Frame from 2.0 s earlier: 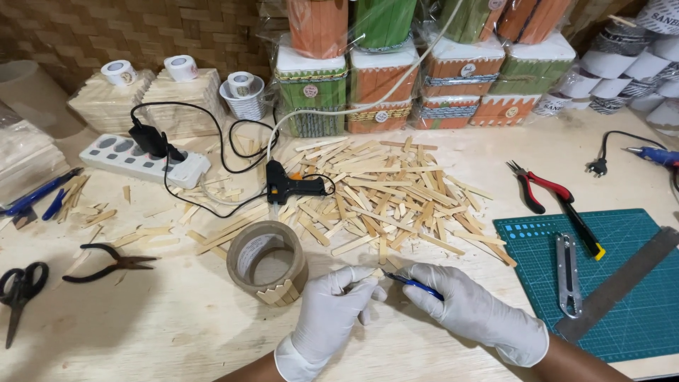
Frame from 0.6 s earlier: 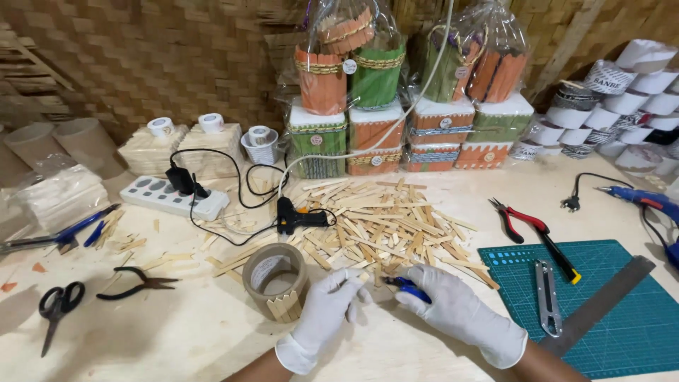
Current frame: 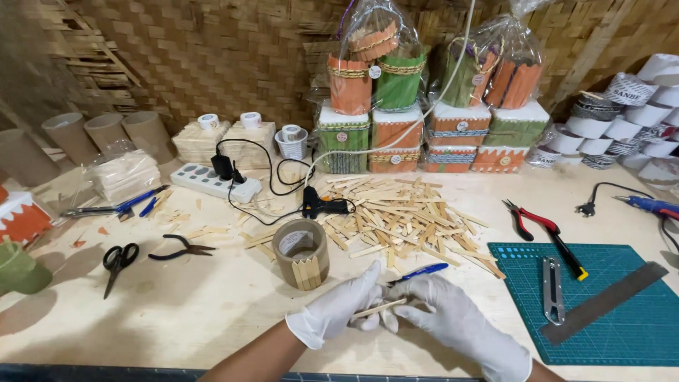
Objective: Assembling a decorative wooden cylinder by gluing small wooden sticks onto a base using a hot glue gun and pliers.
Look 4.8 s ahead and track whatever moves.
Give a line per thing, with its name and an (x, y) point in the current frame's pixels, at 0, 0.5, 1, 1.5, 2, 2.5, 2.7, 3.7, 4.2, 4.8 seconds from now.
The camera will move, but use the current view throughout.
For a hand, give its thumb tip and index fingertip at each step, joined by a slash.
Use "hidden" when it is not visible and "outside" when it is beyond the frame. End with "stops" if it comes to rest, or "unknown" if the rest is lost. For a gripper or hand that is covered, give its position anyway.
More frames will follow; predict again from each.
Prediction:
blue-handled cutting pliers: (414, 276) (414, 276) (414, 276) (406, 269) (425, 208) (398, 234) (396, 238) (396, 243) stops
small flat wooden stick: (379, 309) (396, 276) (363, 242) (365, 234) (373, 234) (375, 234) (379, 239) stops
left hand: (378, 259)/(409, 304) (389, 282)/(400, 270) (359, 257)/(366, 261) (365, 242)/(376, 246) (374, 239)/(389, 247) (371, 239)/(378, 246) (379, 242)/(388, 246) stops
right hand: (399, 310)/(394, 297) (415, 293)/(418, 305) (424, 303)/(425, 259) (420, 293)/(412, 266) (439, 211)/(413, 224) (399, 253)/(395, 247) (400, 259)/(395, 251) (403, 263)/(398, 263) (403, 263)/(394, 255) (402, 265)/(398, 262)

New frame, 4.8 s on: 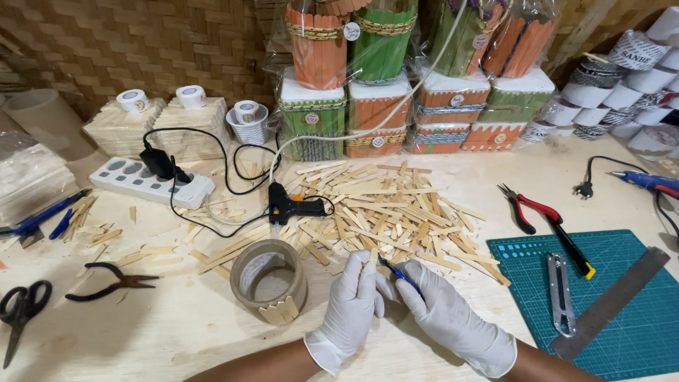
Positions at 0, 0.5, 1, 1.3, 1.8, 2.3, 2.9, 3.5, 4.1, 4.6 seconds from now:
right hand: (399, 284)/(392, 277) (398, 285)/(394, 276) (397, 288)/(388, 267) (397, 287)/(390, 272) (392, 282)/(397, 286) (391, 284)/(393, 272) (393, 284)/(388, 267) (394, 281)/(396, 283) (395, 276)/(397, 268) (399, 277)/(410, 279)

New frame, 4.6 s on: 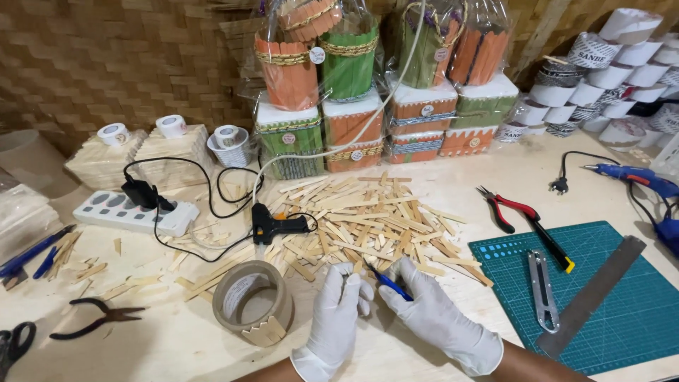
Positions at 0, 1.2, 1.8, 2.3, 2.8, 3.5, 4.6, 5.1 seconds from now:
right hand: (384, 288)/(394, 289) (376, 295)/(372, 286) (378, 294)/(373, 289) (379, 294)/(370, 278) (378, 294)/(374, 287) (382, 288)/(373, 281) (384, 292)/(393, 291) (383, 293)/(393, 295)

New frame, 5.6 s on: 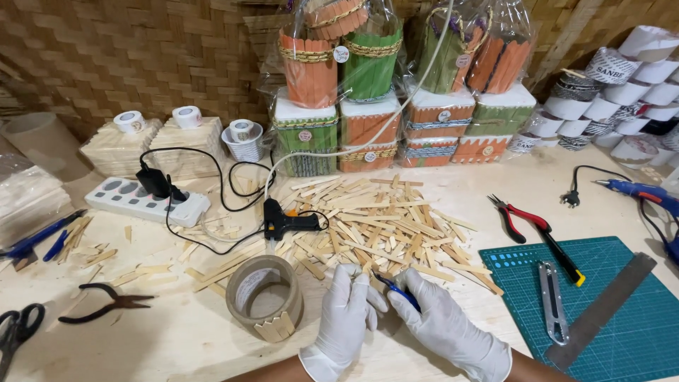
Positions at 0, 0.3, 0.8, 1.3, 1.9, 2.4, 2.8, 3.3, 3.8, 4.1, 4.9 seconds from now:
right hand: (392, 295)/(404, 299) (392, 294)/(404, 300) (391, 298)/(385, 284) (390, 298)/(394, 302) (386, 296)/(390, 288) (393, 297)/(400, 296) (392, 299)/(398, 296) (392, 299)/(387, 278) (392, 300)/(381, 285) (394, 298)/(384, 300) (389, 295)/(388, 297)

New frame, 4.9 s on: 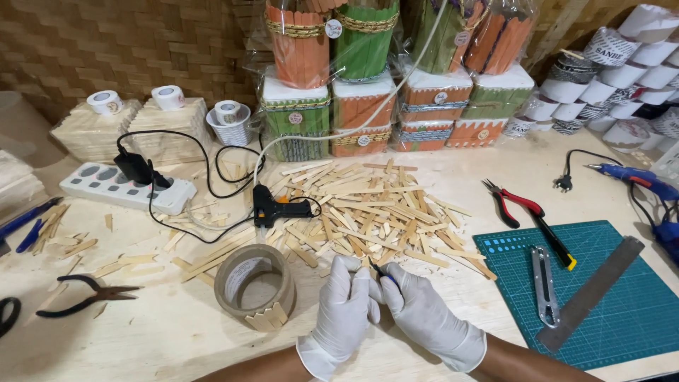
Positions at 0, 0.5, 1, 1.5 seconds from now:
right hand: (383, 281)/(382, 283) (382, 285)/(375, 269) (385, 286)/(385, 275) (383, 284)/(383, 274)

